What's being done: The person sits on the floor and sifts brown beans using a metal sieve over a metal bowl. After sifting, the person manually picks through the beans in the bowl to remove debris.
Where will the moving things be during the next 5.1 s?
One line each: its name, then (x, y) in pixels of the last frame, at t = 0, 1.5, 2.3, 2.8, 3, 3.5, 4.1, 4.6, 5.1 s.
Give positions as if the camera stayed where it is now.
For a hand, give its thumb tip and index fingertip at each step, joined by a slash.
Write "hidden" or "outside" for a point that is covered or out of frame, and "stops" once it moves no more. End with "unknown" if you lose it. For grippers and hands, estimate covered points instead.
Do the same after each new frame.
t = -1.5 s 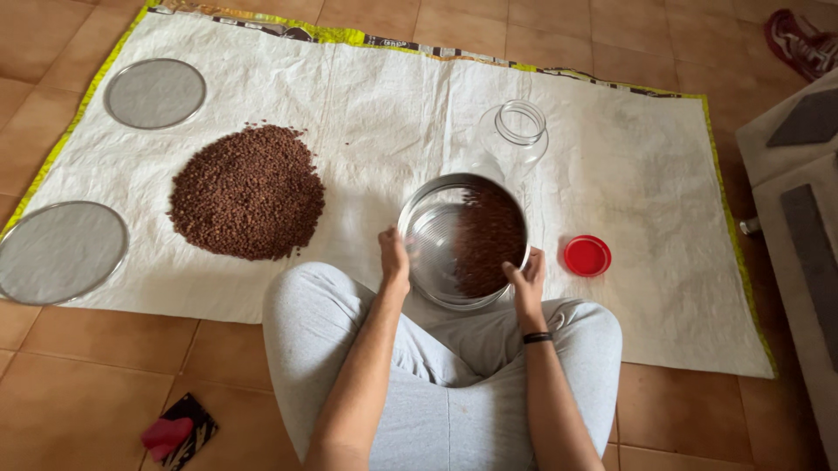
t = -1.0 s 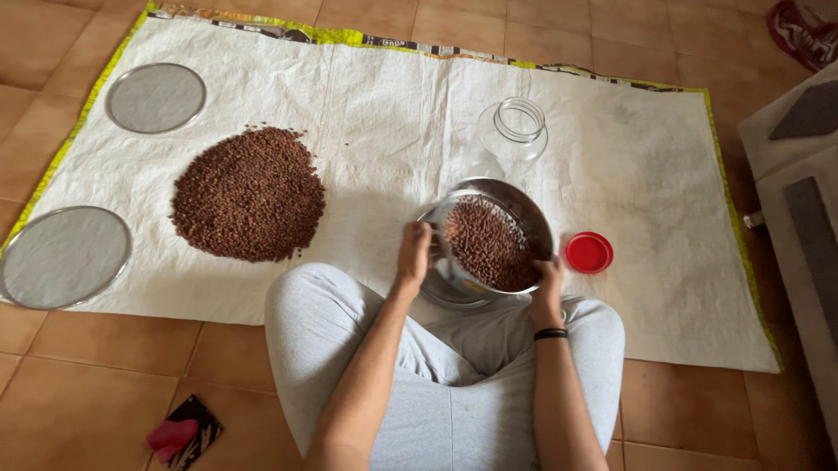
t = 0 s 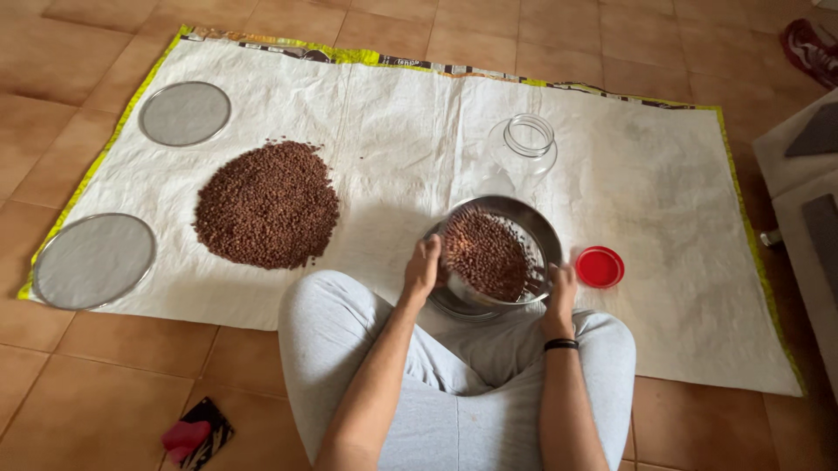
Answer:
round metal sieve with brown beans: (499, 253) (486, 245) (478, 245) (473, 242) (500, 250) (489, 247) (497, 253) stops
left hand: (434, 238)/(433, 242) (420, 234)/(421, 235) (421, 231)/(414, 237) (405, 232)/(409, 236) (439, 241)/(436, 244) (426, 237)/(430, 234) (439, 241)/(433, 242) (454, 257)/(438, 238) (446, 223)/(443, 229)
right hand: (558, 268)/(552, 262) (532, 271)/(542, 261) (529, 267)/(536, 262) (521, 268)/(529, 262) (556, 268)/(553, 265) (542, 268)/(544, 262) (553, 272)/(553, 266) (559, 259)/(548, 250) (555, 249)/(546, 246)

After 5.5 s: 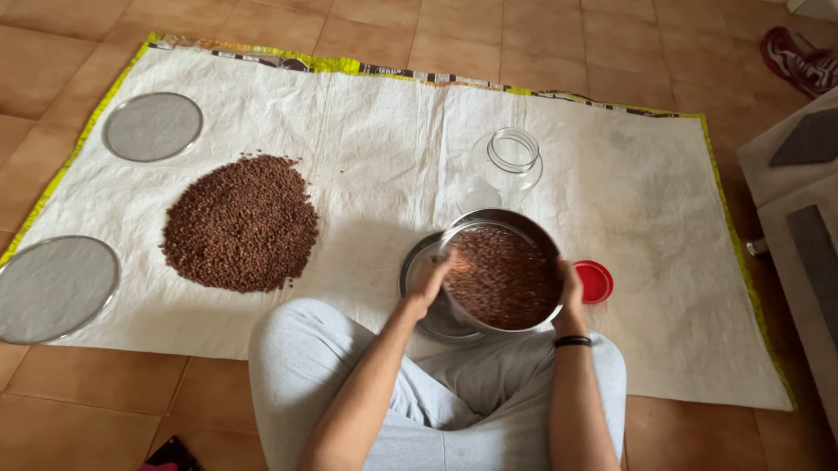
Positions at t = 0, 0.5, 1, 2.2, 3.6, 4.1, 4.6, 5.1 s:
round metal sieve with brown beans: (500, 271) (496, 270) (492, 268) (478, 271) (480, 257) (497, 262) (473, 261) (478, 255)
left hand: (450, 253)/(447, 259) (447, 251)/(437, 246) (444, 247)/(445, 252) (425, 246)/(418, 255) (416, 249)/(415, 239) (440, 255)/(431, 249) (415, 246)/(412, 247) (419, 245)/(416, 232)
right hand: (564, 260)/(546, 257) (546, 265)/(533, 265) (538, 272)/(534, 260) (536, 272)/(525, 274) (547, 269)/(537, 258) (561, 264)/(544, 258) (531, 274)/(522, 269) (544, 269)/(551, 258)

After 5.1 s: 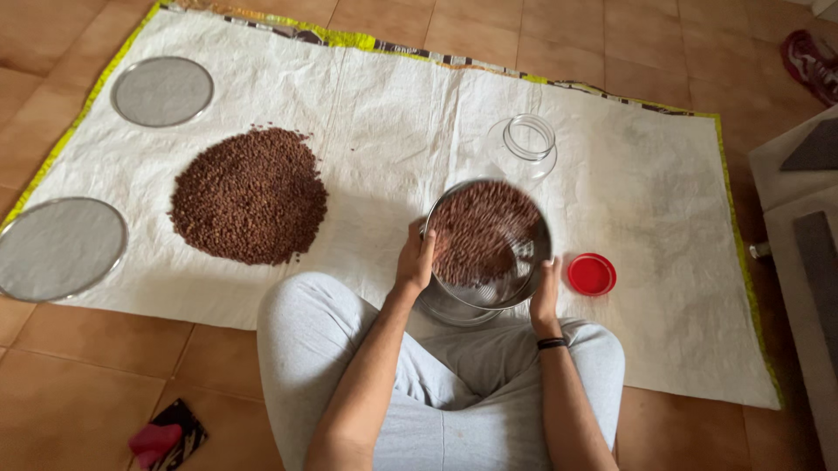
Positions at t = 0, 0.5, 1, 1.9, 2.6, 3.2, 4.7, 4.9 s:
left hand: (430, 230)/(427, 217) (432, 234)/(429, 221) (430, 234)/(429, 218) (439, 230)/(431, 224) (446, 227)/(442, 224) (435, 217)/(431, 209) stops
right hand: (552, 263)/(558, 252) (553, 266)/(554, 252) (556, 264)/(554, 252) (547, 248)/(542, 247) (553, 243)/(540, 237) (535, 243)/(533, 244) (543, 252)/(537, 244) (550, 251)/(547, 244)

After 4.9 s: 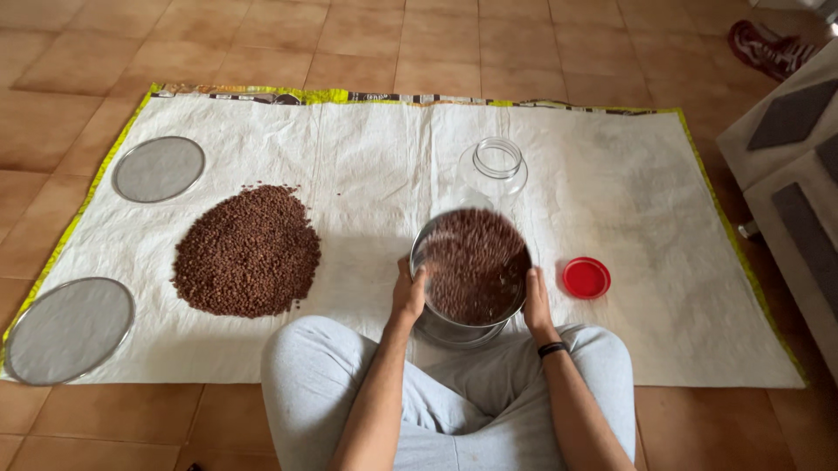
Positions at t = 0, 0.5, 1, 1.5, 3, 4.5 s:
left hand: (422, 266)/(413, 253) (423, 264)/(412, 249) (420, 265)/(409, 247) (422, 266)/(413, 250) (397, 256)/(403, 257) (425, 263)/(417, 254)

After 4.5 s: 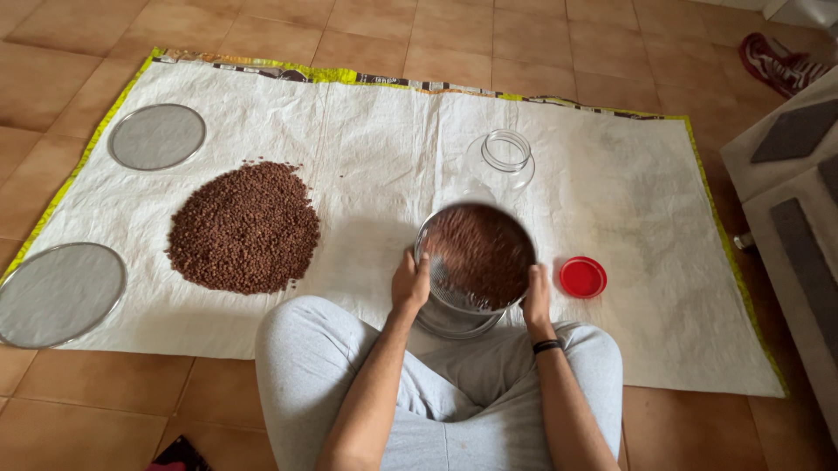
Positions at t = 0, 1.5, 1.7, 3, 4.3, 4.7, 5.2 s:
left hand: (426, 255)/(417, 246) (423, 252)/(409, 243) (423, 250)/(410, 237) (417, 240)/(409, 233) (416, 260)/(409, 252) (416, 257)/(410, 249) (432, 263)/(421, 252)
right hand: (536, 266)/(528, 261) (534, 265)/(523, 262) (537, 267)/(525, 264) (523, 257)/(521, 250) (520, 276)/(512, 270) (519, 273)/(514, 266) (532, 265)/(522, 267)

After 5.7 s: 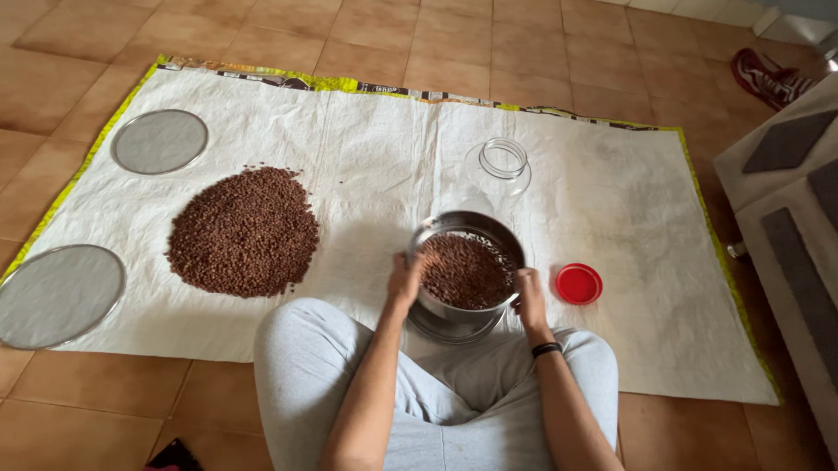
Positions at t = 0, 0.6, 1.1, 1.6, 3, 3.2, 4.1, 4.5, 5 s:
round metal sieve with brown beans: (467, 264) (472, 247) (470, 250) (466, 258) (467, 247) (467, 254) (470, 250) (467, 259) (453, 262)
left hand: (418, 255)/(406, 252) (417, 249)/(409, 233) (418, 253)/(411, 237) (417, 253)/(408, 243) (411, 247)/(406, 236) (415, 250)/(410, 243) (413, 252)/(410, 238) (414, 254)/(409, 246) (403, 257)/(392, 246)
right hand: (523, 271)/(518, 274) (528, 270)/(525, 262) (532, 273)/(522, 265) (522, 269)/(511, 267) (527, 268)/(520, 262) (524, 263)/(518, 268) (533, 270)/(523, 263) (523, 272)/(514, 268) (501, 281)/(502, 268)

